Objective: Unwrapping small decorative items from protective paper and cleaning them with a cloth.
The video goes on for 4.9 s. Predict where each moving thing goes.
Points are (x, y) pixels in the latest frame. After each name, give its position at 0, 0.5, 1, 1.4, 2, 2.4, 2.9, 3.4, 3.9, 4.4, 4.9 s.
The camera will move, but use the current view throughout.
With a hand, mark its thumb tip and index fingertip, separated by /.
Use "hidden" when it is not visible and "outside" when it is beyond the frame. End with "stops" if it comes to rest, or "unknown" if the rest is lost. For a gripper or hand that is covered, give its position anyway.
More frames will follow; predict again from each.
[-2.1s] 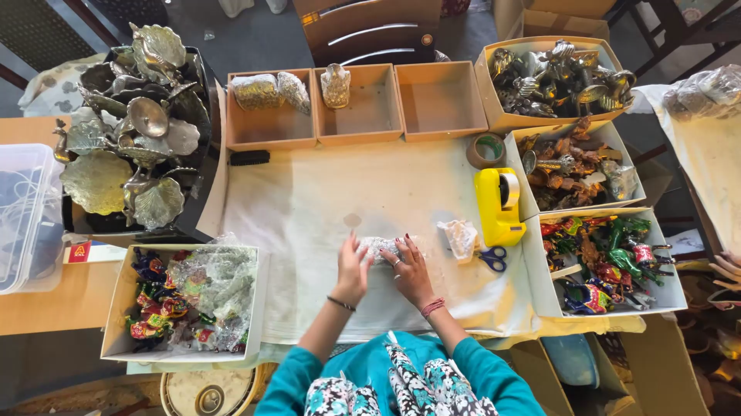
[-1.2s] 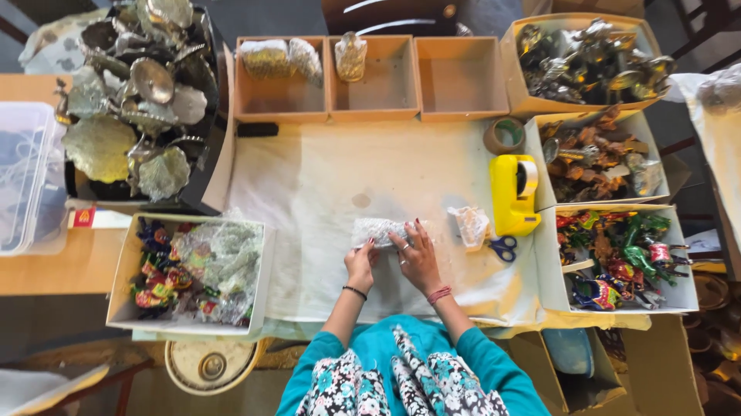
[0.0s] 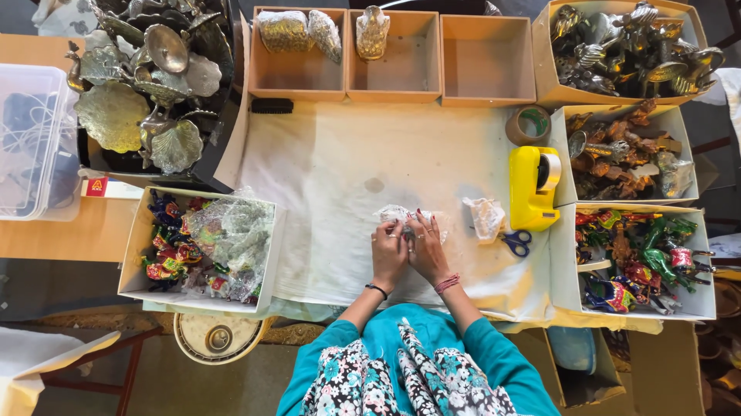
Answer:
left hand: (402, 237)/(400, 221) (376, 222)/(363, 205) (388, 216)/(391, 212) (402, 237)/(399, 217) (377, 228)/(371, 213) (386, 222)/(387, 213) (382, 219)/(384, 213) (387, 222)/(395, 209) (399, 213)/(395, 210) (404, 235)/(405, 215) (403, 233)/(403, 218)

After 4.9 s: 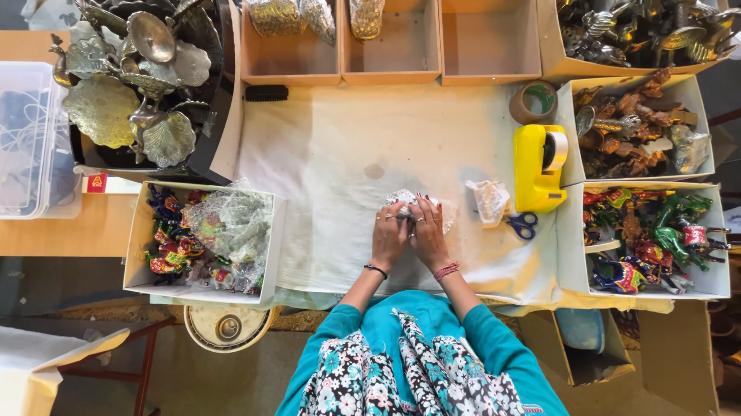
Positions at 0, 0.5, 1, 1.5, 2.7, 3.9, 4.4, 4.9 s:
bubble-wrapped metal figurine: (412, 206) (409, 204) (414, 201) (410, 201) (417, 204) (435, 213) stops
left hand: (405, 219)/(404, 204) (405, 219)/(395, 193) (407, 218)/(396, 187) (409, 213)/(409, 192) (408, 212)/(411, 212) stops
right hand: (412, 223)/(411, 204) (413, 211)/(416, 196) (415, 211)/(410, 208) (418, 214)/(412, 207) (424, 214)/(427, 202) (561, 179)/(565, 187) (573, 185)/(571, 185) (561, 197)/(564, 199)

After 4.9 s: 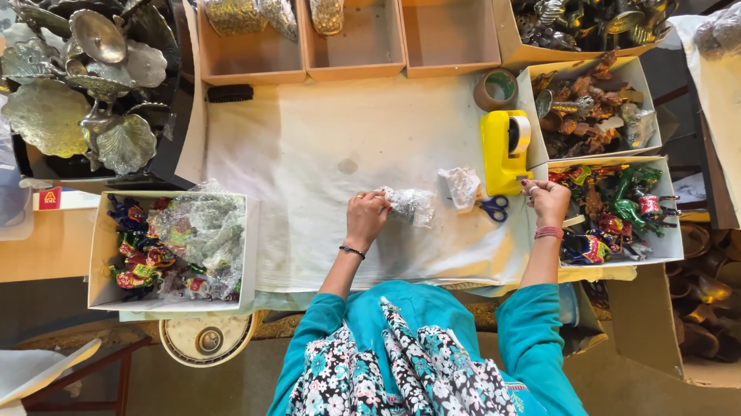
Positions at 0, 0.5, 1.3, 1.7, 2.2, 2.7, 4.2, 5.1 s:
bubble-wrapped metal figurine: (409, 203) (408, 204) (405, 204) (395, 205) (395, 207) (392, 204) (396, 200) (405, 207)
left hand: (388, 207)/(387, 207) (387, 206)/(387, 206) (388, 208)/(386, 204) (386, 206)/(383, 202) (384, 206)/(371, 193) (384, 205)/(372, 193) (382, 204)/(385, 200) (385, 198)/(387, 189)
right hand: (524, 180)/(527, 182) (520, 184)/(523, 186) (461, 210)/(456, 203) (393, 198)/(389, 197) (389, 200)/(385, 196) (387, 201)/(391, 192) (392, 211)/(391, 201) (435, 211)/(431, 200)

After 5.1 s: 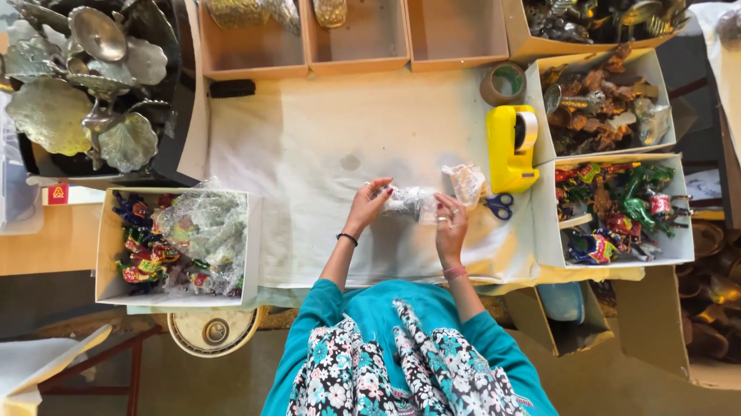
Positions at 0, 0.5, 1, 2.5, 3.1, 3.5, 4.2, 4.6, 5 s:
bubble-wrapped metal figurine: (410, 202) (406, 208) (405, 208) (406, 212) (405, 215) (407, 217) (405, 219) (409, 217) (410, 226)
left hand: (390, 192)/(392, 183) (395, 224)/(379, 212) (413, 203)/(391, 187) (404, 190)/(398, 184) (409, 189)/(404, 191) (410, 191)/(404, 194) (404, 220)/(407, 207) (409, 238)/(412, 229) (411, 243)/(416, 237)
right hand: (441, 208)/(436, 196) (418, 220)/(435, 201) (436, 198)/(429, 197) (423, 200)/(424, 197) (410, 206)/(410, 197) (408, 208)/(405, 201) (441, 206)/(438, 196) (432, 220)/(423, 213) (425, 226)/(424, 222)

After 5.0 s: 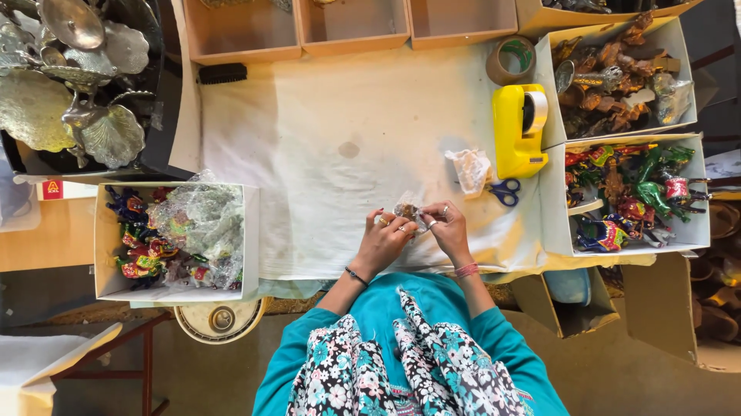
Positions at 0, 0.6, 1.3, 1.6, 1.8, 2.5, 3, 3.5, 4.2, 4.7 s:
bubble-wrapped metal figurine: (409, 216) (414, 227) (406, 223) (409, 226) (405, 225) (404, 229) (404, 235) (403, 231) (398, 231) (397, 231)
left hand: (410, 234)/(415, 228) (409, 244)/(416, 241) (400, 246)/(403, 239) (399, 245)/(400, 238) (399, 247)/(401, 239) (396, 250)/(398, 241) (390, 247)/(384, 216) (394, 234)/(395, 206) (387, 234)/(396, 215) (390, 237)/(396, 214)
right hand: (424, 215)/(423, 211) (421, 227)/(420, 200) (411, 221)/(414, 210) (422, 224)/(411, 212) (410, 229)/(410, 216) (413, 228)/(407, 224) (410, 241)/(413, 232) (402, 235)/(402, 229) (399, 253)/(395, 242) (400, 252)/(400, 232)

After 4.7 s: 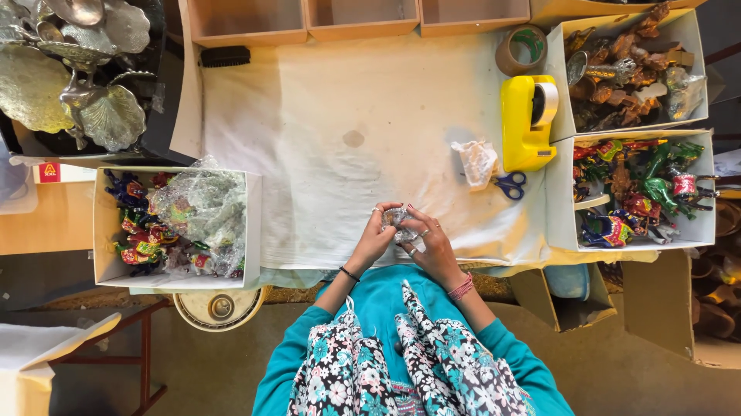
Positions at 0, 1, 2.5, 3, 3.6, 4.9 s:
bubble-wrapped metal figurine: (401, 223) (403, 226) (412, 230) stops
left hand: (392, 229)/(399, 206) (393, 251)/(394, 242) (397, 251)/(407, 244) stops
right hand: (403, 245)/(403, 225) (412, 248)/(403, 235) (414, 223)/(416, 213) (414, 224)/(413, 211) (559, 144)/(570, 137) (540, 167)/(547, 166)

